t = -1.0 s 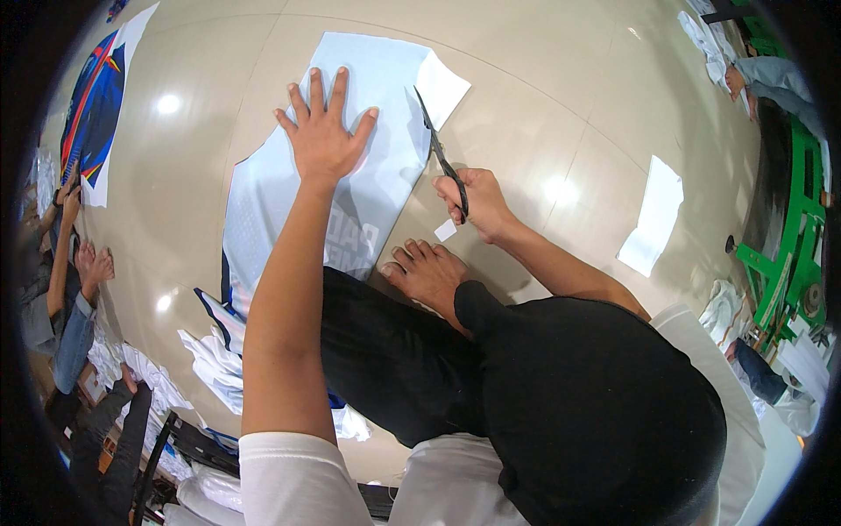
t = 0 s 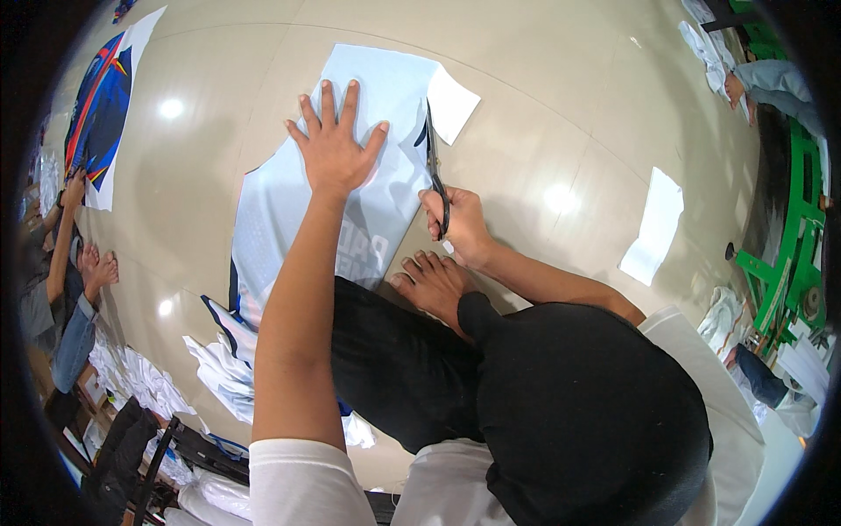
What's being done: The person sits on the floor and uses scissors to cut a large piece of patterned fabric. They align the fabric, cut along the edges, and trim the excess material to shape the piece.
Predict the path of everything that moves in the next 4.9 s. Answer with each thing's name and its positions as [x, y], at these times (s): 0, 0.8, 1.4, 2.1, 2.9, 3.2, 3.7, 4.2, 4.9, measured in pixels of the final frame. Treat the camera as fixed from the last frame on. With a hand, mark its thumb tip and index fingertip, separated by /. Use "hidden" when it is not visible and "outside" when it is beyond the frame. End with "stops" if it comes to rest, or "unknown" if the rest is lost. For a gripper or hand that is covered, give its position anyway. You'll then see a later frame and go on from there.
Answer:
black scissors: [435, 171] [426, 161] [422, 156] [420, 153] [415, 141] [415, 138] [415, 134] [414, 128] [556, 171]
small curved white fabric scrap: [452, 104] [452, 104] [452, 104] [452, 104] [452, 104] [452, 104] [452, 104] [452, 104] [555, 123]
right hand: [422, 195]/[429, 214] [410, 185]/[416, 199] [404, 178]/[411, 193] [398, 173]/[403, 189] [394, 157]/[397, 173] [394, 152]/[396, 170] [394, 143]/[396, 164] [394, 137]/[395, 156] [527, 161]/[529, 180]

